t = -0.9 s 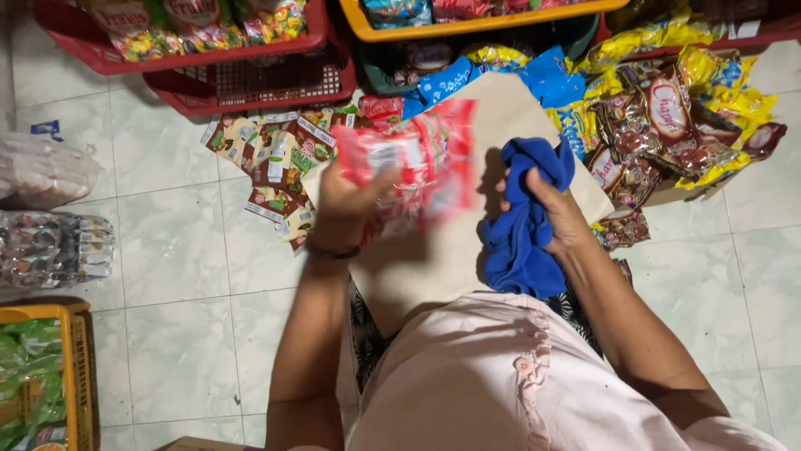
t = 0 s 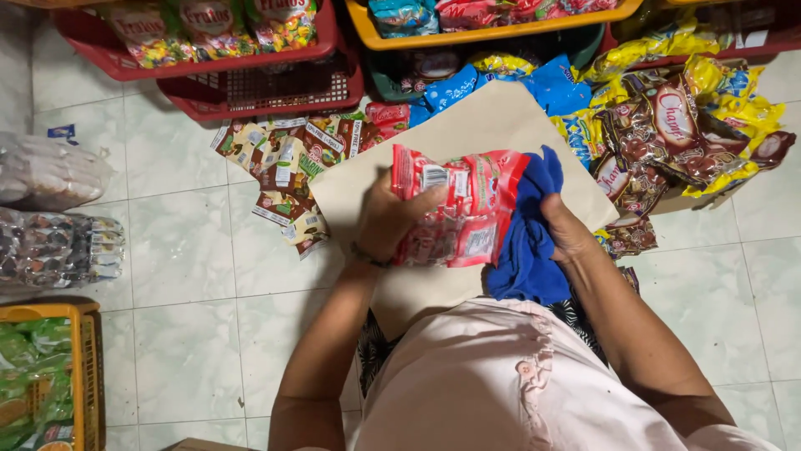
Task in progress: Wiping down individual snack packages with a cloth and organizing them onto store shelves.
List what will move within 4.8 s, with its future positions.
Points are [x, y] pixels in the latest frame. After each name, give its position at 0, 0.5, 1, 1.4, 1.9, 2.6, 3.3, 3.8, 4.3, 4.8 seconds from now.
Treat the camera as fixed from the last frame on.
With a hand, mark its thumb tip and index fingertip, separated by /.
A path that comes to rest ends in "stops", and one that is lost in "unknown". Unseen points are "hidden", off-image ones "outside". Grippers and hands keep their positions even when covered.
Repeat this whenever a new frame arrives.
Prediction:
red candy bag: [456, 208] [470, 208] [472, 213] [467, 212] [476, 209] [483, 214] [466, 241] [471, 230] [478, 226] [478, 194]
blue cloth: [531, 238] [535, 239] [549, 238] [543, 236] [539, 254] [547, 250] [541, 237] [541, 229] [555, 229] [547, 231]
left hand: [452, 197]/[431, 183] [450, 204]/[444, 186] [408, 183]/[414, 200] [404, 181]/[409, 203] [429, 178]/[418, 193] [430, 180]/[419, 200] [453, 257]/[451, 224] [470, 226]/[465, 216] [457, 216]/[456, 209] [466, 201]/[463, 187]
right hand: [549, 195]/[520, 174] [521, 187]/[525, 161] [531, 197]/[532, 176] [529, 190]/[527, 171] [506, 226]/[505, 187] [513, 233]/[517, 186] [511, 220]/[499, 169] [497, 193]/[506, 174] [523, 175]/[521, 137] [512, 210]/[521, 160]

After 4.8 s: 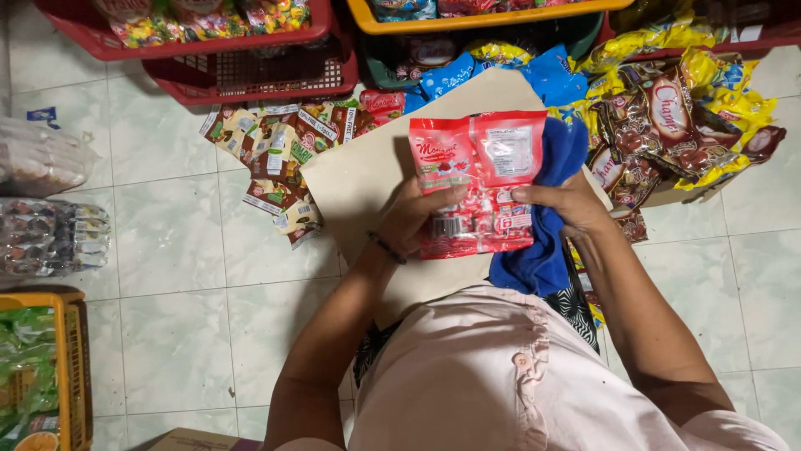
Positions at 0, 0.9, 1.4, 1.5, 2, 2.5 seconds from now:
left hand: [465, 190]/[461, 177] [446, 173]/[443, 170] [445, 179]/[442, 166] [437, 170]/[437, 163] [419, 144]/[445, 153] [462, 182]/[450, 178]
right hand: [511, 201]/[521, 151] [508, 221]/[511, 175] [507, 214]/[512, 169] [508, 215]/[513, 171] [512, 207]/[516, 168] [514, 207]/[518, 170]

